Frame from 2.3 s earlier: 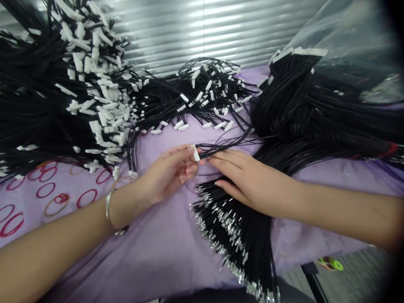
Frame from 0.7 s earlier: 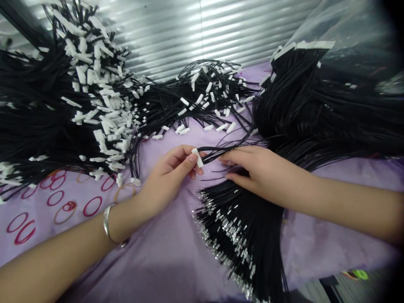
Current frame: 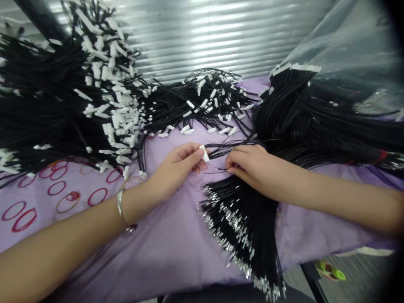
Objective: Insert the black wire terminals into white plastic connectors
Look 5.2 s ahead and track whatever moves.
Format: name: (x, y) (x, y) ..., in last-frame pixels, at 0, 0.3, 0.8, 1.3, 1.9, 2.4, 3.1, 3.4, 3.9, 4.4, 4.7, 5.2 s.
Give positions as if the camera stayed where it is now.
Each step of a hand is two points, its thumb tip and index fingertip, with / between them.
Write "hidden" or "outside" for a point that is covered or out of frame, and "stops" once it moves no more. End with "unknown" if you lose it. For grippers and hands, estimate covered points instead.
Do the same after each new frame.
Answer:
white connector with black wires attached: (205, 153) (202, 156) (202, 155) (203, 154) (204, 153) (205, 155) (203, 151) (204, 154) (205, 155) (210, 162) stops
black wires with metal terminals: (228, 169) (226, 167) (225, 164) (228, 159) (228, 166) (232, 157) (227, 158) (228, 157) (230, 154) stops
left hand: (206, 151)/(208, 157) (206, 153)/(208, 158) (205, 151)/(205, 159) (209, 151)/(208, 155) (208, 153)/(205, 146) (210, 163)/(213, 152) (208, 152)/(207, 142) (210, 155)/(208, 147) (211, 157)/(208, 146) (216, 165)/(214, 155) stops
right hand: (229, 168)/(230, 173) (227, 168)/(228, 170) (226, 165)/(225, 169) (229, 161)/(228, 166) (230, 168)/(228, 172) (232, 162)/(223, 160) (227, 163)/(226, 166) (225, 163)/(222, 158) (231, 158)/(234, 164) (231, 159)/(229, 159) (229, 157)/(229, 161) (228, 156)/(227, 160)

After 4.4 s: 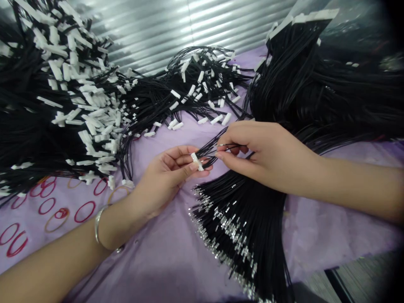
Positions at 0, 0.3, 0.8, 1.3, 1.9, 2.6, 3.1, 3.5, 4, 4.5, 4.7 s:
black wires with metal terminals: (222, 148) (222, 150) (221, 149) (211, 155) (211, 163) (216, 160) (214, 154) (215, 155) (214, 156) (211, 158) (216, 151)
right hand: (221, 155)/(219, 155) (219, 153)/(219, 158) (217, 152)/(218, 157) (208, 159)/(209, 160) (214, 176)/(210, 168) (217, 162)/(216, 165) (217, 159)/(216, 163) (216, 159)/(217, 164) (214, 156)/(216, 164) (211, 160)/(210, 164) (221, 156)/(212, 156)

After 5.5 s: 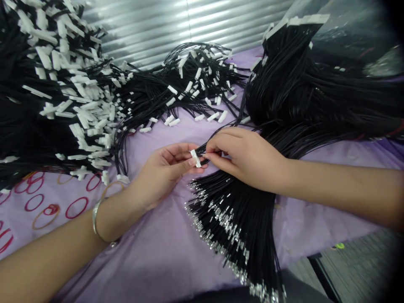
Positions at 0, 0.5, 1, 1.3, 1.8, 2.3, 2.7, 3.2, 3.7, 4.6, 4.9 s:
white connector with black wires attached: (196, 158) (194, 156) (189, 152) (189, 153) (193, 156) (194, 158) (194, 159) stops
black wires with metal terminals: hidden hidden (205, 171) (207, 161) (218, 147) (216, 154) (216, 155) (216, 160) (214, 158) (212, 159) (208, 157)
left hand: (203, 160)/(201, 148) (203, 159)/(201, 148) (195, 154)/(193, 143) (198, 157)/(196, 144) (201, 162)/(199, 147) (200, 160)/(200, 148) (201, 161)/(201, 149) (203, 161)/(201, 149) (204, 163)/(203, 150) stops
right hand: (207, 154)/(209, 156) (206, 157)/(208, 157) (208, 169)/(209, 174) (210, 162)/(212, 169) (222, 151)/(231, 160) (219, 157)/(225, 165) (220, 157)/(225, 164) (218, 162)/(225, 170) (218, 159)/(224, 167) (213, 162)/(219, 170) (208, 159)/(212, 166)

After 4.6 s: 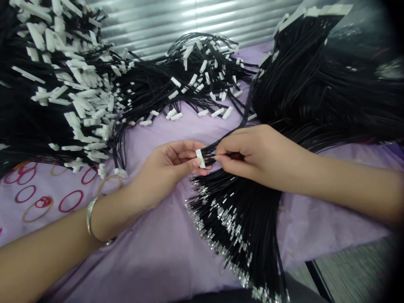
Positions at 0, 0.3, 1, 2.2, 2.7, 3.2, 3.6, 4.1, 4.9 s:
white connector with black wires attached: (200, 158) (199, 158) (197, 154) (197, 153) (199, 156) (200, 157) (200, 159) (194, 150) (204, 160)
black wires with metal terminals: (217, 156) (212, 154) (215, 152) (220, 153) (219, 153) (217, 157) (213, 158) (234, 152) (222, 149)
left hand: (209, 161)/(208, 149) (210, 160)/(208, 149) (203, 155)/(202, 144) (206, 156)/(203, 144) (208, 159)/(207, 147) (209, 159)/(207, 149) (208, 163)/(206, 152) (202, 150)/(200, 142) (212, 164)/(212, 151)
right hand: (218, 160)/(223, 168) (212, 156)/(215, 163) (217, 154)/(219, 153) (225, 158)/(228, 164) (225, 153)/(226, 160) (223, 155)/(224, 162) (215, 156)/(218, 163) (245, 157)/(239, 161) (225, 152)/(226, 153)

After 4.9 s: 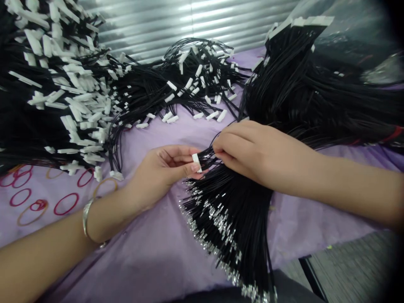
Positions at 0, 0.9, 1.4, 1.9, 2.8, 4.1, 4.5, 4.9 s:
white connector with black wires attached: (197, 162) (202, 159) (197, 158) (193, 162) (194, 161) (188, 153) stops
black wires with metal terminals: (214, 151) (209, 157) (204, 156) (209, 170) (206, 165) hidden hidden hidden
black wire with metal terminal: hidden hidden hidden hidden hidden hidden (204, 180) (215, 178)
left hand: (204, 166)/(205, 153) (211, 164)/(207, 154) (207, 159)/(205, 149) (202, 165)/(203, 155) (205, 164)/(202, 155) (196, 155)/(195, 144) stops
right hand: (217, 154)/(219, 155) (211, 158)/(208, 158) (209, 161)/(203, 154) (213, 170)/(210, 173) (208, 161)/(210, 165) (205, 176)/(209, 179) (210, 181)/(214, 189) (220, 182)/(224, 188)

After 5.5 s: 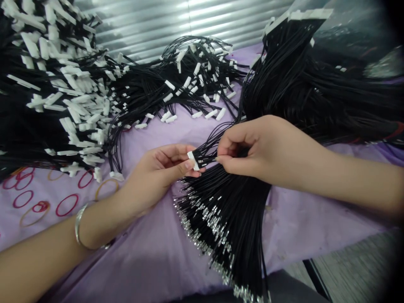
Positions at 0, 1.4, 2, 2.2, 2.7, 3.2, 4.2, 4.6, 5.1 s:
white connector with black wires attached: (193, 161) (193, 161) (193, 161) (193, 161) (194, 162) (194, 162) (185, 139) (243, 26) hidden
black wire with metal terminal: (217, 158) (211, 159) (211, 158) (211, 162) (204, 163) (202, 161) hidden hidden hidden
left hand: (201, 164)/(199, 151) (200, 164)/(199, 153) (202, 164)/(200, 154) (202, 164)/(199, 154) (202, 164)/(200, 154) (201, 164)/(199, 154) (195, 137)/(195, 132) (227, 50)/(223, 36) (302, 68)/(286, 57)
right hand: (223, 160)/(228, 168) (214, 159)/(218, 163) (214, 160)/(217, 162) (215, 162)/(218, 166) (208, 161)/(210, 164) (203, 161)/(207, 166) (230, 116)/(230, 117) unknown

